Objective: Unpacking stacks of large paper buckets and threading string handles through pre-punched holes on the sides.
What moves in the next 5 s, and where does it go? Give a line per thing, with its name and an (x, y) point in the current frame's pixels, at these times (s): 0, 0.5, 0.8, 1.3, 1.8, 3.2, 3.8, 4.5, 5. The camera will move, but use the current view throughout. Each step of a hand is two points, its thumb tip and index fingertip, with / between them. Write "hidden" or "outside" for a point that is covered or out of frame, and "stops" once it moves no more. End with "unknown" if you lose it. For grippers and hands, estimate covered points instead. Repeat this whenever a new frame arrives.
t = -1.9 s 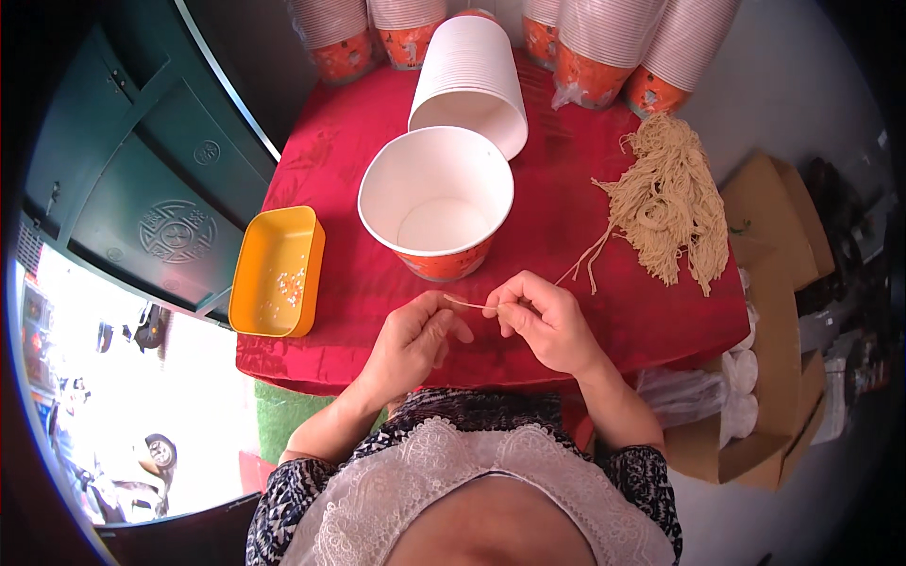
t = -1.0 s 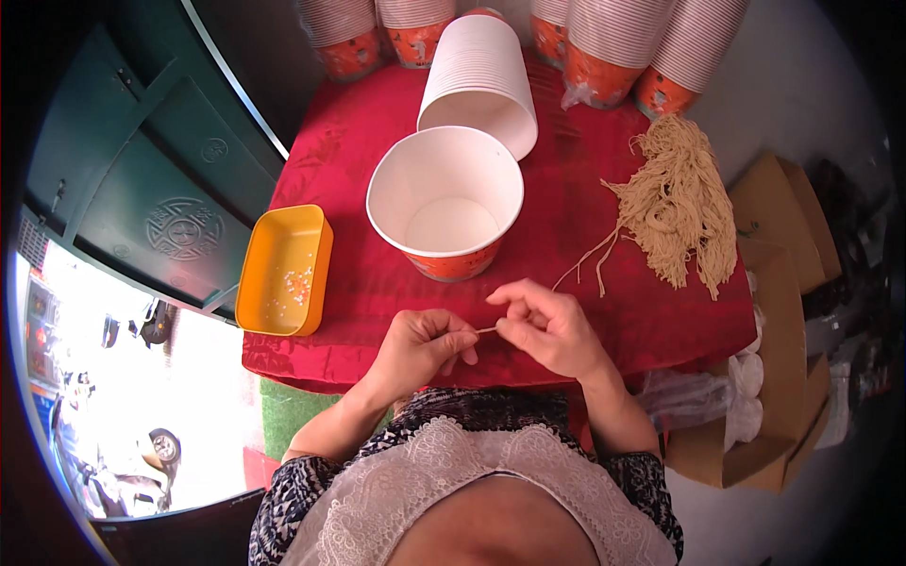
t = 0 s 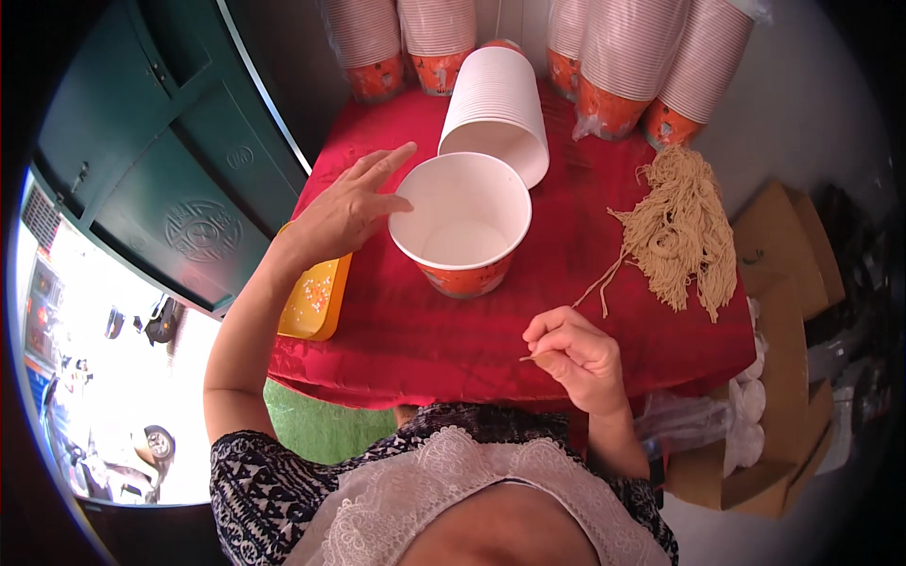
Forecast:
orange paper bucket with white interior: (462, 224) (475, 237) (482, 245) (484, 244) (483, 241) (478, 238) stops
single piece of beige string: (578, 303) (599, 286) (593, 295) (592, 303) (591, 301) (554, 295) (539, 259) stops
left hand: (389, 212)/(411, 210) (448, 246)/(456, 239) (487, 306)/(487, 298) (491, 266)/(494, 270) (494, 274)/(496, 274) (527, 284)/(528, 289) (522, 288)/(520, 286) (523, 282)/(520, 278) (521, 279)/(522, 267)
right hand: (532, 355)/(537, 354) (551, 310)/(553, 317) (543, 319)/(556, 330) (537, 319)/(555, 331) (532, 315)/(551, 326) (571, 291)/(564, 281) (568, 268)/(560, 258) (538, 294)/(547, 291) (543, 273)/(540, 262)

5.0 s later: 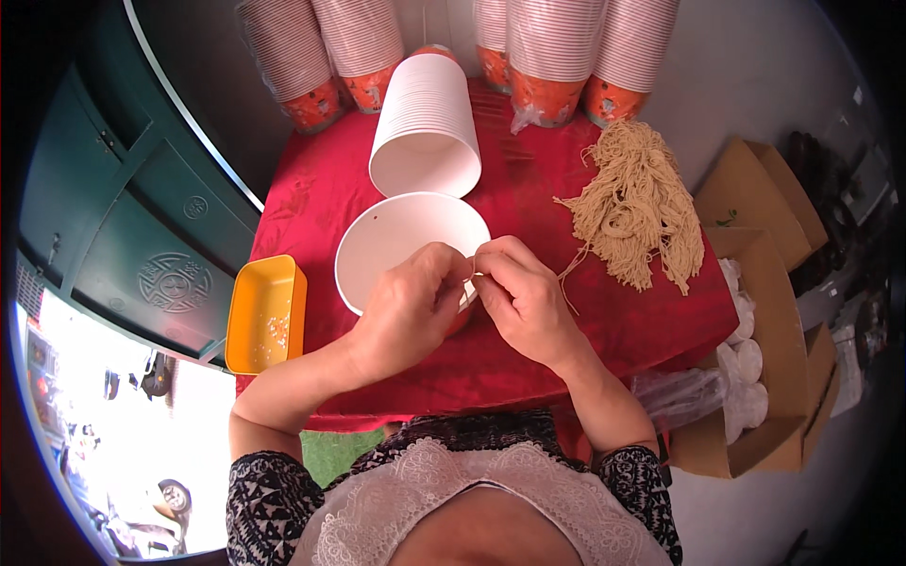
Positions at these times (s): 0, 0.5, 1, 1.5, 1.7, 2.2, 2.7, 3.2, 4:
single piece of beige string: (474, 270) (470, 276) (480, 278) (473, 277) (472, 277) (473, 277) (480, 277) (475, 288) (467, 287)
left hand: (459, 289)/(456, 278) (460, 297)/(449, 288) (452, 281)/(450, 275) (458, 284)/(452, 280) (458, 286)/(451, 281) (459, 284)/(455, 279) (461, 286)/(457, 283) (446, 267)/(445, 273) (444, 281)/(438, 274)
right hand: (482, 279)/(475, 269) (478, 292)/(468, 282) (479, 302)/(489, 303) (482, 301)/(479, 281) (478, 300)/(476, 284) (468, 296)/(475, 290) (481, 292)/(490, 288) (486, 313)/(487, 312) (472, 308)/(478, 300)

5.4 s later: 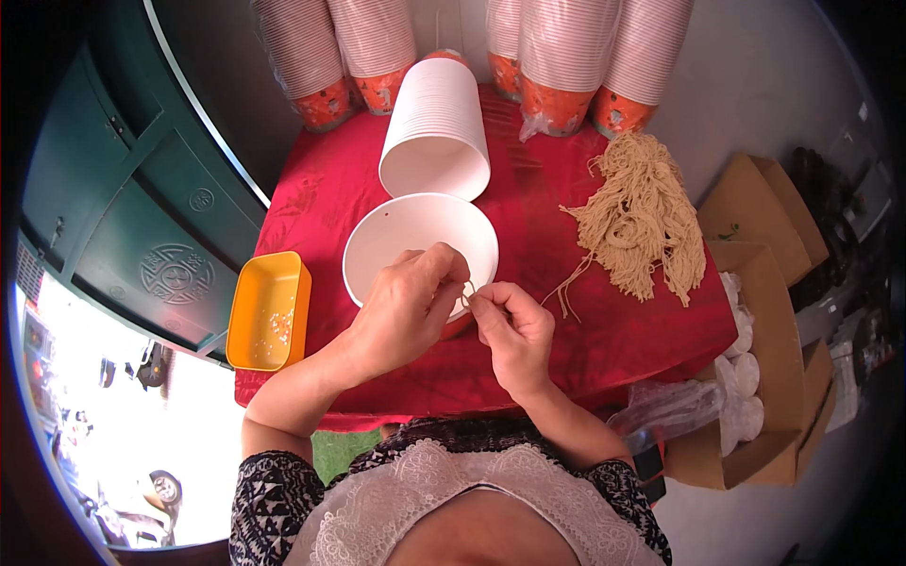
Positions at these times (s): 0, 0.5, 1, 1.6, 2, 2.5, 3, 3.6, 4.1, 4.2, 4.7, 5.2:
orange paper bucket with white interior: (420, 253) (420, 254) (421, 255) (415, 251) (455, 305) (437, 278) (406, 268) (406, 268) (409, 267) (410, 270) (422, 275) (419, 274)
single piece of beige string: (470, 290) (470, 293) (489, 310) (486, 310) (564, 264) (557, 265) (477, 274) (467, 272) (477, 261) (486, 237) (476, 269) (472, 271)
left hand: (449, 289)/(455, 278) (456, 308)/(460, 295) (444, 302)/(447, 299) (432, 297)/(432, 297) (358, 275)/(400, 253) (402, 339)/(403, 333) (498, 388)/(483, 366) (489, 366)/(481, 362) (452, 323)/(442, 310) (437, 331)/(432, 319) (423, 308)/(419, 307) (422, 301)/(419, 301)
right hand: (471, 303)/(471, 305) (473, 302)/(468, 304) (486, 313)/(493, 301) (516, 320)/(518, 322) (587, 258)/(583, 267) (616, 270)/(601, 260) (575, 275)/(568, 274) (505, 340)/(495, 325) (565, 237)/(562, 240) (594, 221)/(591, 222) (500, 337)/(509, 341) (490, 336)/(502, 340)

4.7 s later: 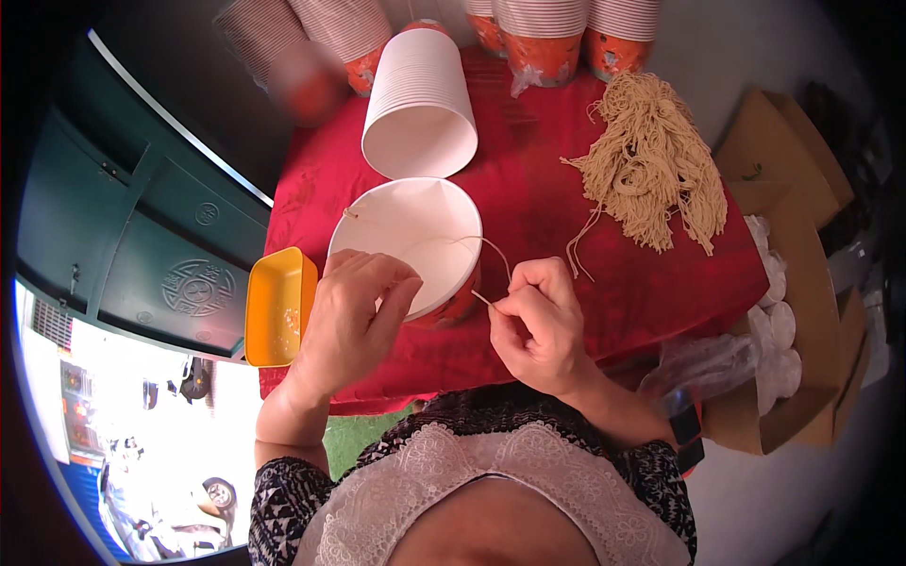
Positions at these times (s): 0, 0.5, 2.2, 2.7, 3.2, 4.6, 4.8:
left hand: (411, 286)/(406, 286) (411, 279)/(409, 279) (447, 291)/(458, 281) (447, 293)/(449, 291) (433, 288)/(438, 269) (427, 274)/(424, 272) (427, 277)/(425, 272)
right hand: (500, 307)/(507, 311) (490, 307)/(500, 311) (475, 302)/(484, 303) (470, 297)/(479, 295) (480, 300)/(485, 298) (479, 304)/(489, 313) (477, 304)/(486, 312)

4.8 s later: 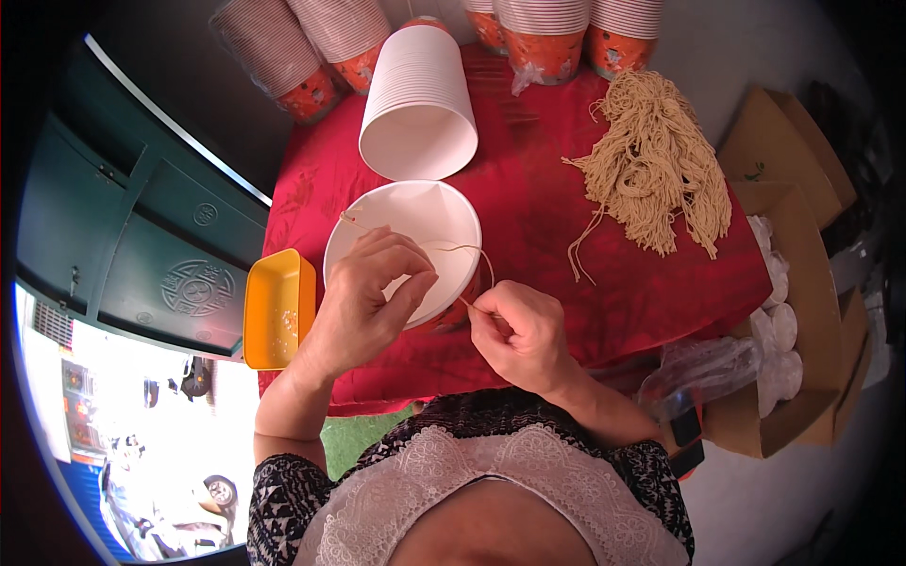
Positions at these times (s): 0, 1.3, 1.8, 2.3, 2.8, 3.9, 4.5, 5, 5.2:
single piece of beige string: (453, 249) (463, 258) (452, 251) (454, 255) (455, 255) (385, 248) (386, 250) (459, 244) (357, 256)
left hand: (425, 281)/(423, 277) (452, 287)/(441, 304) (464, 290)/(464, 289) (467, 287)/(464, 291) (468, 285)/(463, 288) (456, 292)/(445, 286) (456, 291)/(443, 286) (457, 294)/(448, 285) (460, 292)/(468, 272)
right hand: (476, 308)/(485, 317) (468, 301)/(470, 295) (480, 249)/(462, 235) (490, 259)/(483, 242) (485, 276)/(486, 271) (482, 273)/(474, 261) (481, 284)/(472, 267) (468, 215)/(463, 209) (409, 310)/(380, 302)

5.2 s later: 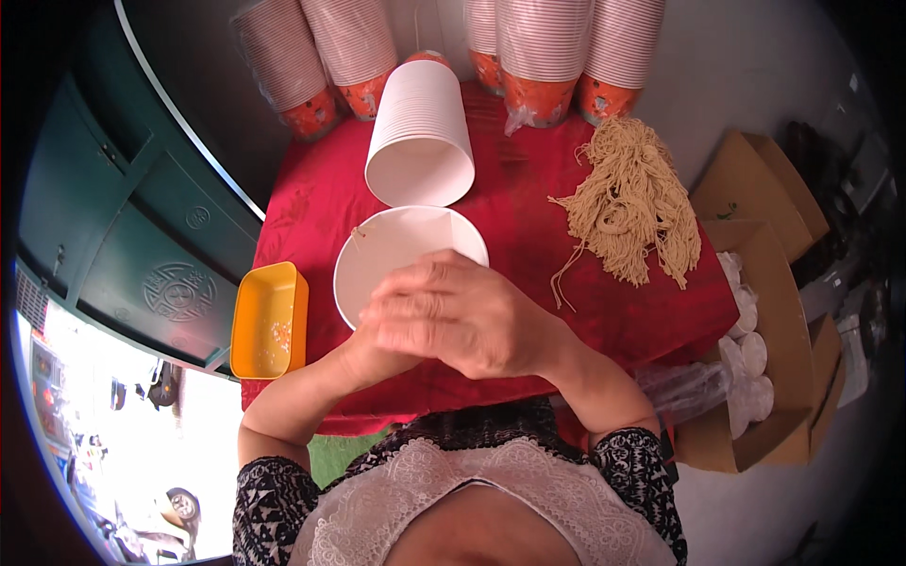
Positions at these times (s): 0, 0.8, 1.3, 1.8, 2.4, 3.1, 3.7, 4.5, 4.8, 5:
single piece of beige string: (371, 269) (364, 319) (387, 287) (385, 256) (453, 314) (380, 253) (379, 251) (394, 268) stops
left hand: (457, 311)/(466, 293) (459, 303)/(449, 298) (440, 282)/(432, 293) (441, 262)/(434, 288) (447, 289)/(451, 294) (439, 297)/(445, 268) (440, 298)/(445, 273) (439, 332)/(441, 322) (440, 325)/(441, 314) (440, 322)/(441, 311)
right hand: (421, 319)/(400, 309) (471, 289)/(476, 284) (481, 314)/(489, 315) (475, 321)/(482, 320) (474, 320)/(479, 316) (460, 311)/(465, 303) (455, 315)/(460, 311) (459, 310)/(466, 307) (456, 317)/(458, 309) (455, 322)/(455, 310)

